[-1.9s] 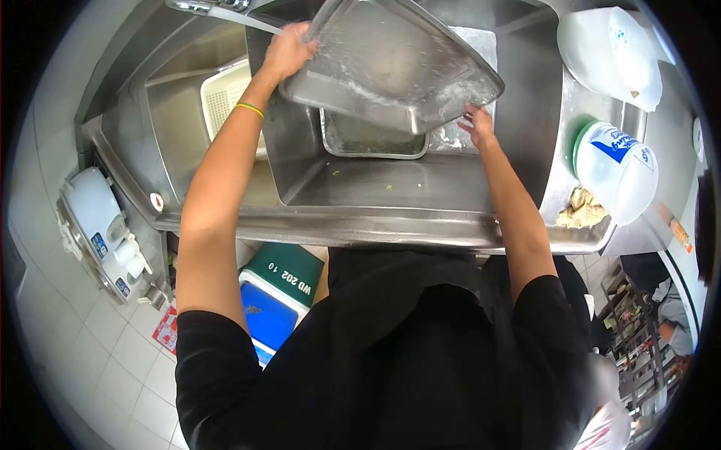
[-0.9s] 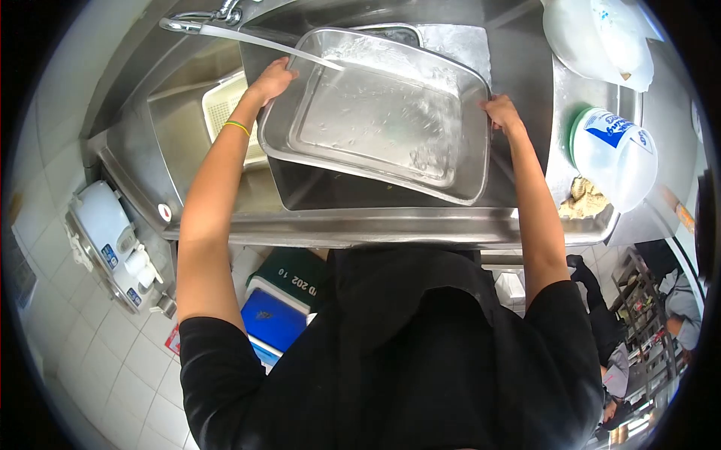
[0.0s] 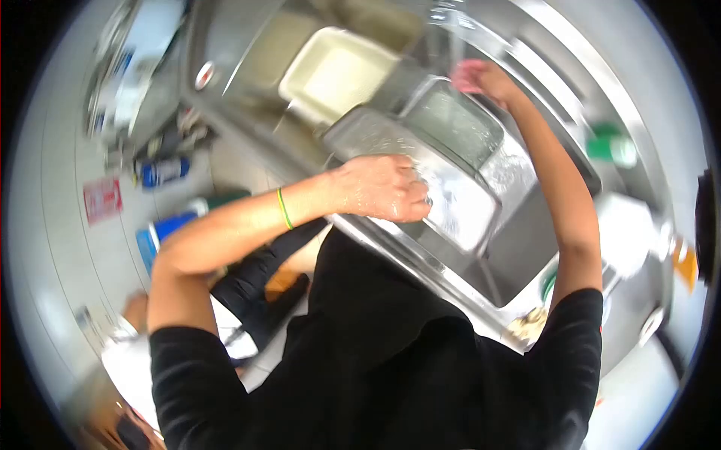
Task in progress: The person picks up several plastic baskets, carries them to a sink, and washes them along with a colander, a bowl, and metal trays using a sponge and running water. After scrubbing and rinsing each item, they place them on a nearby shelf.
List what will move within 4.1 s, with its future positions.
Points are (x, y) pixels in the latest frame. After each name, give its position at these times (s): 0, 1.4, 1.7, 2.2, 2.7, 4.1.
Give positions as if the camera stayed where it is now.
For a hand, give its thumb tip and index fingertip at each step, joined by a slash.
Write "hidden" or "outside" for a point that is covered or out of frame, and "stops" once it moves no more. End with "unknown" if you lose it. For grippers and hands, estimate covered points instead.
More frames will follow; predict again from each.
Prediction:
large stainless steel tray: (415, 178) (187, 210) (194, 182) (196, 176) (193, 171) (209, 163)
stack of cream plastic baskets: hidden (196, 131) (196, 131) (196, 131) (196, 131) (190, 151)
left hand: (409, 200)/(404, 198) (191, 225)/(194, 230) (197, 196)/(200, 197) (198, 185)/(200, 186) (192, 178)/(196, 184) (205, 177)/(208, 169)
right hand: (468, 69)/(454, 63) (177, 175)/(175, 170) (193, 145)/(194, 146) (203, 130)/(201, 133) (206, 129)/(206, 130) (213, 152)/(214, 155)

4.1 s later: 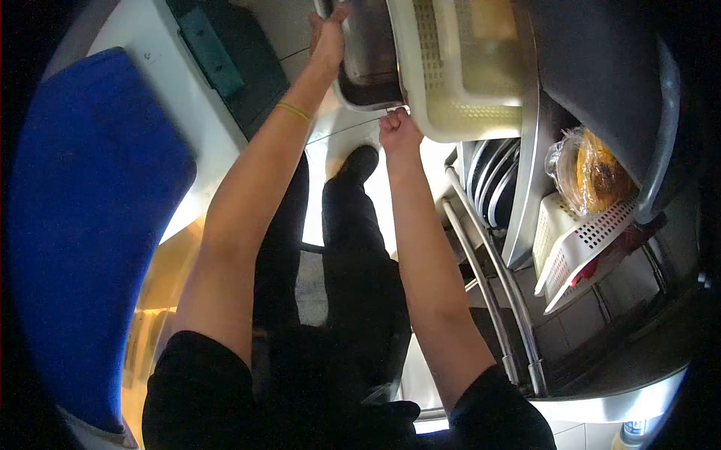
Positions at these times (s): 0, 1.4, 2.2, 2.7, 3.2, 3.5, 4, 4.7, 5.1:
stainless steel tray: hidden outside (411, 380) (410, 367) (409, 363) (414, 381) (425, 406) (411, 414) (397, 402)
stack of cream plastic baskets: (460, 67) outside hidden hidden hidden hidden hidden hidden hidden
left hand: (312, 23)/(337, 19) outside (430, 376)/(433, 374) (432, 360)/(438, 359) (436, 358)/(441, 357) (437, 375)/(440, 373) (439, 401)/(439, 400) (425, 414)/(427, 414) (407, 406)/(411, 405)
right hand: (414, 95)/(404, 102) outside (374, 441)/(375, 440) (374, 426)/(375, 425) (371, 421)/(371, 421) (370, 429)/(371, 429) (378, 437)/(379, 437) (393, 419)/(393, 416) (390, 403)/(392, 400)

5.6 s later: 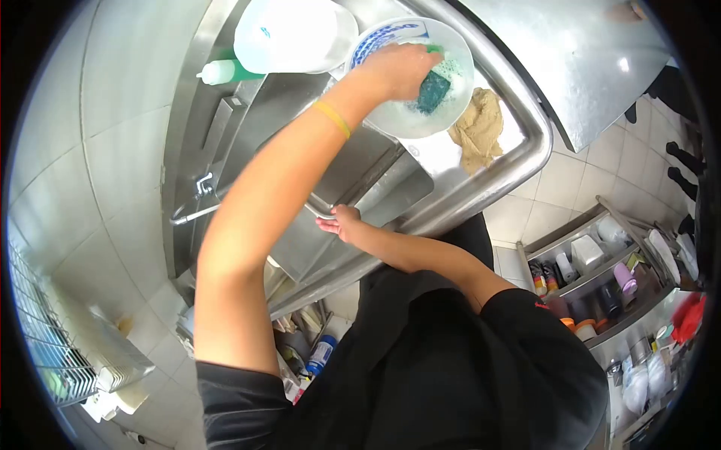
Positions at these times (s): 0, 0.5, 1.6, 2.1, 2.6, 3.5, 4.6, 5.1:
stainless steel tray: (355, 169) (338, 170) (323, 161) (321, 153) (306, 176) (255, 206) (272, 177) (333, 153)
green and gray sponge: (430, 90) (326, 97) (317, 119) (294, 140) (321, 175) (284, 247) (265, 138) (357, 109)
left hand: (414, 79)/(434, 65) (311, 116)/(307, 101) (320, 116)/(304, 123) (307, 134)/(302, 122) (333, 173)/(324, 175) (281, 238)/(275, 233) (257, 126)/(262, 120) (351, 99)/(362, 98)
right hand: (333, 206)/(329, 207) (333, 205)/(331, 207) (354, 126)/(353, 115) (353, 123)/(348, 114) (327, 139)/(326, 135) (265, 198)/(254, 204) (295, 179)/(288, 176) (333, 176)/(344, 168)

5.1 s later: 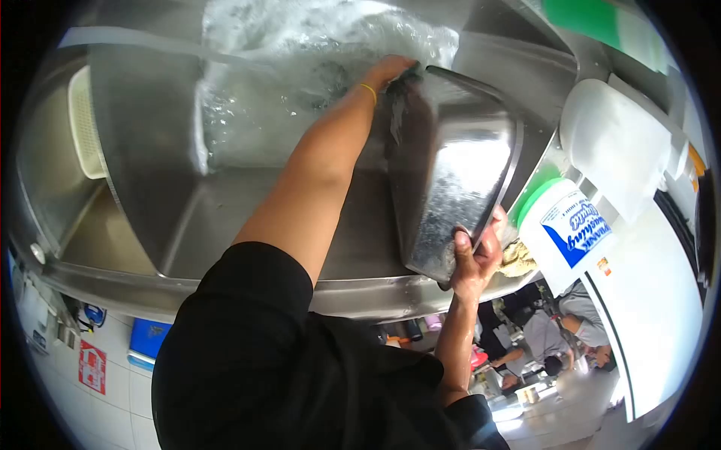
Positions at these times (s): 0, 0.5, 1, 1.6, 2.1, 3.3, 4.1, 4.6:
stainless steel tray: (453, 174) (429, 129) (263, 59) (403, 164) (403, 164) (293, 89) (257, 86) (152, 150)
green and gray sponge: (410, 74) (349, 66) (241, 68) (262, 21) (596, 343) hidden hidden hidden
left hand: (417, 60)/(415, 66) (387, 136)/(400, 131) (243, 23)/(268, 23) outside (385, 158)/(397, 123) (284, 51)/(286, 38) (228, 17)/outside (166, 89)/(158, 84)
right hand: (458, 230)/(462, 220) (428, 163)/(434, 145) (226, 64)/(263, 48) (331, 118)/(362, 91) (591, 349)/(599, 349) (283, 38)/(297, 7) (104, 9)/(110, 26) unknown

